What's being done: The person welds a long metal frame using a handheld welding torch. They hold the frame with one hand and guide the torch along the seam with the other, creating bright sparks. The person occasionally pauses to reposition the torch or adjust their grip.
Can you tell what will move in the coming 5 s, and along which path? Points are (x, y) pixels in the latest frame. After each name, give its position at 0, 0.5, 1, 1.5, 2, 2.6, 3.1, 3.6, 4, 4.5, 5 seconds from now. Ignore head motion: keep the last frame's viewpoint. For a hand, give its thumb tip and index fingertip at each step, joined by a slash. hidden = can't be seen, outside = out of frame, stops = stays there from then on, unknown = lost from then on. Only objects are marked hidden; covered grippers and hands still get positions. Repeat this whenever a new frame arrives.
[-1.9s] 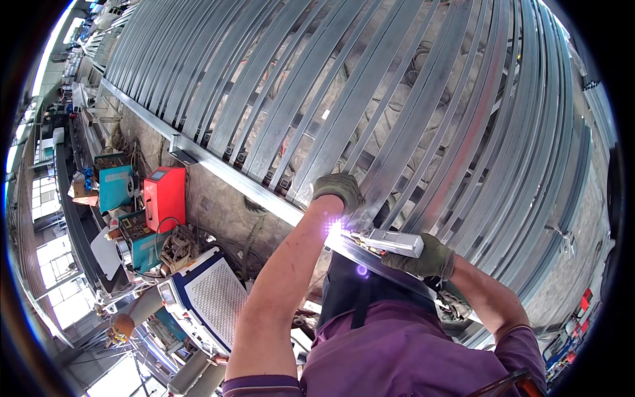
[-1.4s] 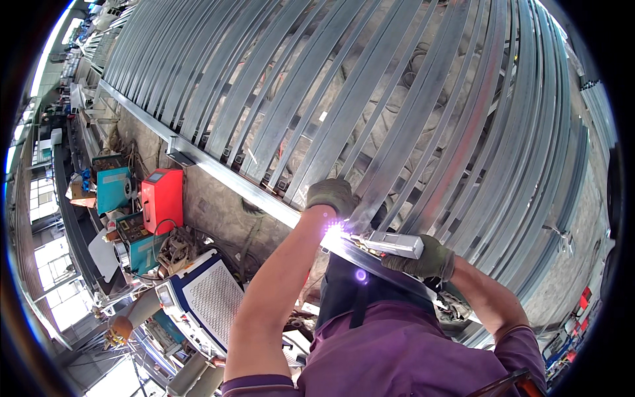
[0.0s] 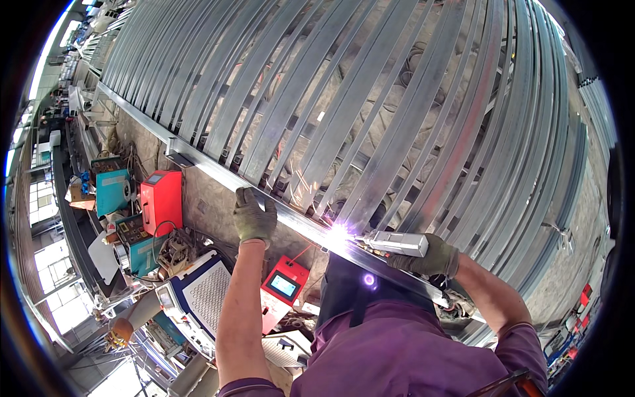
silver handheld welding torch: (396, 243) (398, 243) (399, 245) (401, 245) (403, 247) (405, 248) (407, 250) (408, 251) (409, 252) (420, 263) (388, 259)
left hand: (267, 200)/(248, 188) (266, 200)/(248, 190) (266, 200)/(248, 189) (266, 200)/(247, 189) (265, 200)/(246, 189) (265, 200)/(248, 191) (266, 200)/(249, 190) (266, 199)/(248, 189) (264, 200)/(247, 190) (284, 178)/(273, 178) (341, 183)/(337, 183)
right hand: (391, 267)/(385, 248) (393, 267)/(386, 249) (394, 267)/(390, 248) (396, 268)/(392, 250) (399, 270)/(394, 251) (401, 271)/(396, 252) (403, 272)/(399, 253) (404, 274)/(401, 254) (406, 275)/(402, 255) (411, 288)/(413, 269) (376, 281)/(383, 261)

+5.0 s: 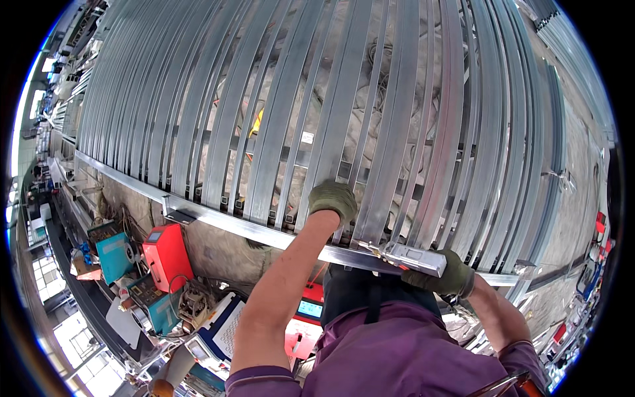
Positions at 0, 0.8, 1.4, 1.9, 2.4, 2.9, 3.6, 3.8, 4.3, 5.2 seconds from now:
silver handheld welding torch: (411, 259) (386, 245) (386, 244) (388, 246) (389, 246) (392, 246) (397, 253) (407, 257) (396, 248) (348, 233)
left hand: (346, 199)/(340, 200) (352, 196)/(337, 194) (352, 195)/(339, 193) (352, 194)/(339, 193) (351, 194)/(339, 191) (352, 194)/(339, 191) (353, 195)/(339, 191) (352, 194)/(336, 194) (324, 182)/(307, 181) (324, 181)/(306, 182)
right hand: (406, 283)/(406, 262) (387, 270)/(382, 250) (387, 267)/(384, 248) (389, 269)/(392, 256) (390, 268)/(395, 255) (391, 270)/(395, 255) (394, 276)/(398, 260) (402, 280)/(405, 262) (389, 274)/(390, 253) (346, 258)/(349, 239)

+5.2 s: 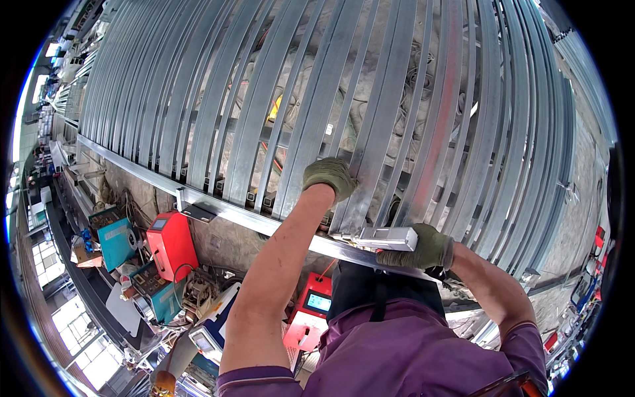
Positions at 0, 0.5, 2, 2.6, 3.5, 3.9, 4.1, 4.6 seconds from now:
silver handheld welding torch: (383, 238) (383, 239) (388, 240) (391, 241) (396, 242) stops
right hand: (383, 264)/(381, 243) (382, 267)/(381, 246) (387, 268)/(389, 247) (391, 267)/(390, 246) (396, 265)/(395, 245) (398, 264)/(398, 244) (399, 263)/(400, 245) (399, 269)/(398, 247)

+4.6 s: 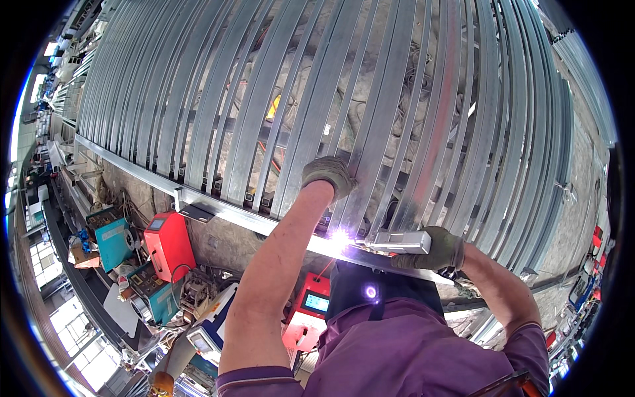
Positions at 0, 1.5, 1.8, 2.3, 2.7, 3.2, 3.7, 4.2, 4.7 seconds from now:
silver handheld welding torch: (399, 242) (405, 243) (407, 244) (408, 244) (411, 244) (413, 248) (401, 241) (392, 232) (371, 232)
left hand: (359, 182)/(339, 171) (360, 181)/(338, 170) (361, 182)/(337, 173) (359, 182)/(338, 170) (359, 182)/(337, 173) (356, 183)/(336, 175) (326, 160)/(310, 162) (335, 171)/(322, 171) (335, 172)/(326, 172)
right hand: (398, 268)/(397, 247) (404, 267)/(401, 244) (407, 268)/(406, 248) (409, 266)/(409, 249) (410, 270)/(410, 250) (414, 272)/(415, 254) (398, 270)/(399, 247) (387, 258)/(387, 239) (368, 257)/(369, 238)

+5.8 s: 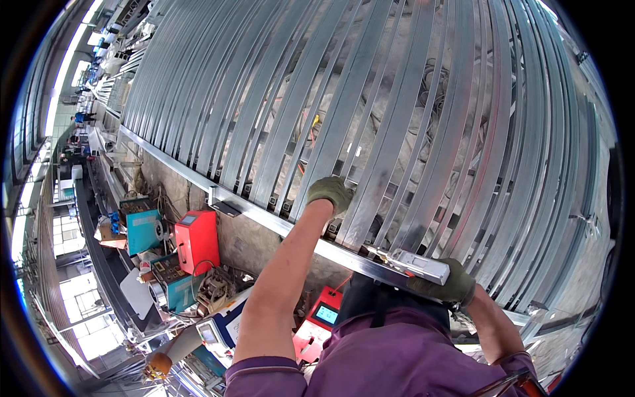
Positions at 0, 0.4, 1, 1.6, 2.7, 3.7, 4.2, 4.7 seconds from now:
silver handheld welding torch: (417, 265) (417, 267) (454, 221) (435, 196) (330, 249) (301, 269) (306, 294) (363, 274)
metal-handled hammer: hidden hidden hidden hidden (255, 370) (252, 353) (231, 341) (195, 315)
left hand: (354, 191)/(339, 187) (344, 189)/(336, 189) (352, 195)/(343, 193) (330, 342)/(333, 344) (259, 362)/(269, 358) (252, 361)/(257, 359) (220, 327)/(226, 323) (215, 338)/(218, 324)
right hand: (411, 289)/(414, 271) (411, 289)/(413, 271) (440, 237)/(444, 227) (425, 217)/(439, 200) (335, 269)/(341, 253) (304, 287)/(307, 277) (304, 312)/(313, 296) (358, 298)/(364, 283)

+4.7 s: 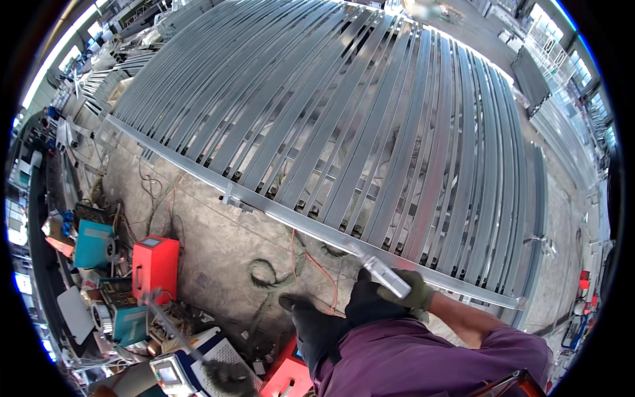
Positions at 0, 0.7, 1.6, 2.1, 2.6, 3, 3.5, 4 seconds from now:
silver handheld welding torch: (384, 274) (431, 285) (420, 280) (419, 273) (422, 264) (417, 234) (397, 231) (396, 238)
metal-handled hammer: (176, 333) (328, 241) (325, 244) (326, 240) (329, 242) (287, 215) (279, 204) (280, 204)
left hand: (200, 365)/(206, 347) (326, 273)/(323, 279) (318, 276)/(314, 284) (320, 270)/(315, 281) (318, 269)/(309, 279) (300, 247)/(291, 254) (296, 229)/(293, 239) (297, 226)/(293, 238)
right hand: (381, 296)/(384, 284) (420, 299)/(424, 289) (409, 292)/(416, 285) (407, 288)/(412, 276) (408, 280)/(413, 269) (416, 252)/(413, 244) (403, 246)/(390, 240) (403, 251)/(391, 245)

